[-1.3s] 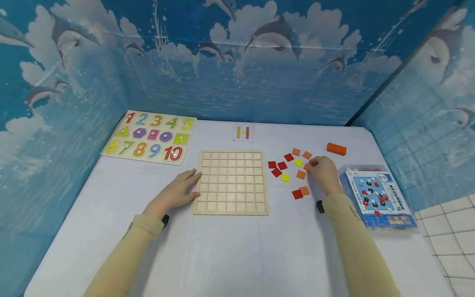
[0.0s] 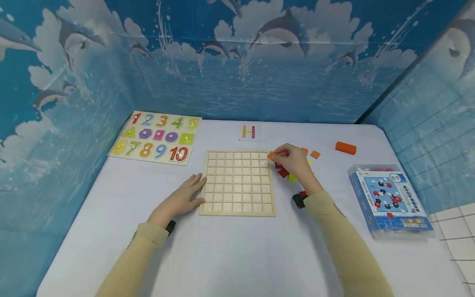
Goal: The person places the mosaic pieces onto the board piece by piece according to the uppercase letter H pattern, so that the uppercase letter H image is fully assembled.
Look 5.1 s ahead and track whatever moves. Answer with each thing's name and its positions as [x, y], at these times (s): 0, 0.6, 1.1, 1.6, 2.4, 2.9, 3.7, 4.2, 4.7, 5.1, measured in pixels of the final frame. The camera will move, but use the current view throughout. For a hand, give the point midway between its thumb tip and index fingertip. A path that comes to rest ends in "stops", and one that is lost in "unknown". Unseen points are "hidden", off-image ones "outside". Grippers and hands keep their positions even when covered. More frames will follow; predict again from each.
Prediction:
orange square tile: [272, 155] [223, 161] stops
orange square tile: [315, 154] [315, 154] [315, 154] [315, 154] [315, 154] [315, 154] [316, 155] [318, 155] [281, 152] [241, 164]
right hand: [281, 156] [230, 161] [228, 162] [232, 163] [325, 144] [326, 146] [323, 154] [325, 156] [290, 152] [248, 164]

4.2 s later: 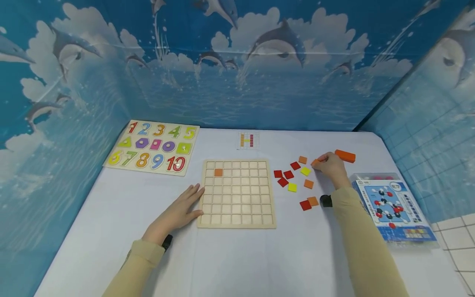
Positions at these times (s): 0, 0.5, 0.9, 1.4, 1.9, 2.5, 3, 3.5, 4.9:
orange square tile: [316, 163] [280, 161] [239, 173] [222, 176] [220, 179] stops
right hand: [323, 164] [288, 161] [246, 173] [228, 175] [226, 177] [228, 178] [267, 170] [316, 172] [316, 184]

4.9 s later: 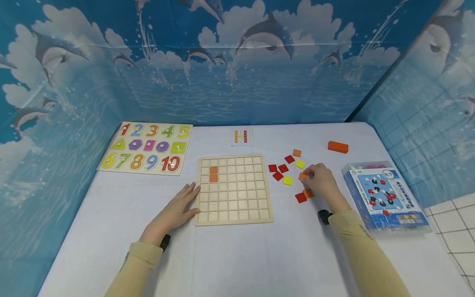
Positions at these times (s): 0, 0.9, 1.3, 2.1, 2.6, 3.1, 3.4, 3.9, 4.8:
orange square tile: [303, 177] [297, 176] [265, 177] [215, 186] stops
right hand: [311, 177] [306, 175] [275, 175] [224, 184] [222, 184] [222, 185] [228, 183] [273, 178] [316, 181]

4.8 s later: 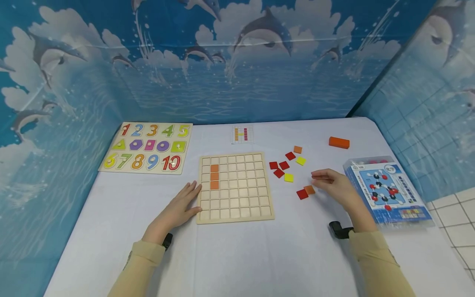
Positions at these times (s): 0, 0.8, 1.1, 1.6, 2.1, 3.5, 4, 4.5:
orange square tile: [310, 190] [310, 190] [310, 190] [314, 191] [289, 187] [215, 194] stops
right hand: [317, 177] [314, 189] [317, 191] [322, 192] [297, 186] [224, 192] stops

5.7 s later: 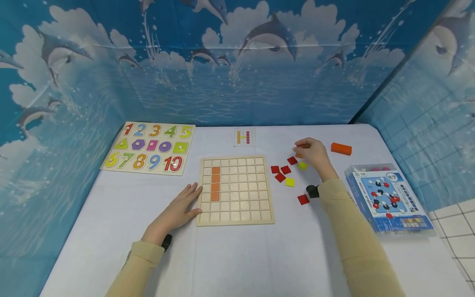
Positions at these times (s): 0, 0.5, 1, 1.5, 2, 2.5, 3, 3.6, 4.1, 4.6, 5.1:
orange square tile: [300, 154] [300, 154] [299, 154] [299, 154] [299, 152] [266, 167] [230, 196] [215, 205] stops
right hand: [301, 147] [311, 148] [307, 152] [307, 155] [308, 152] [274, 166] [238, 194] [223, 203] [224, 205] [224, 205] [264, 186]

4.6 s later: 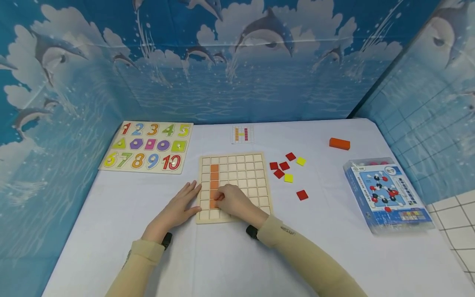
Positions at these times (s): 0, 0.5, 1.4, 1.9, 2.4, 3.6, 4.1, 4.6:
yellow square tile: [289, 178] [289, 178] [288, 178] [288, 176] [289, 177] [237, 177] [225, 182] [223, 185]
right hand: [223, 203] [262, 183] [297, 174] [296, 177] [297, 178] [246, 176] [233, 180] [232, 183]

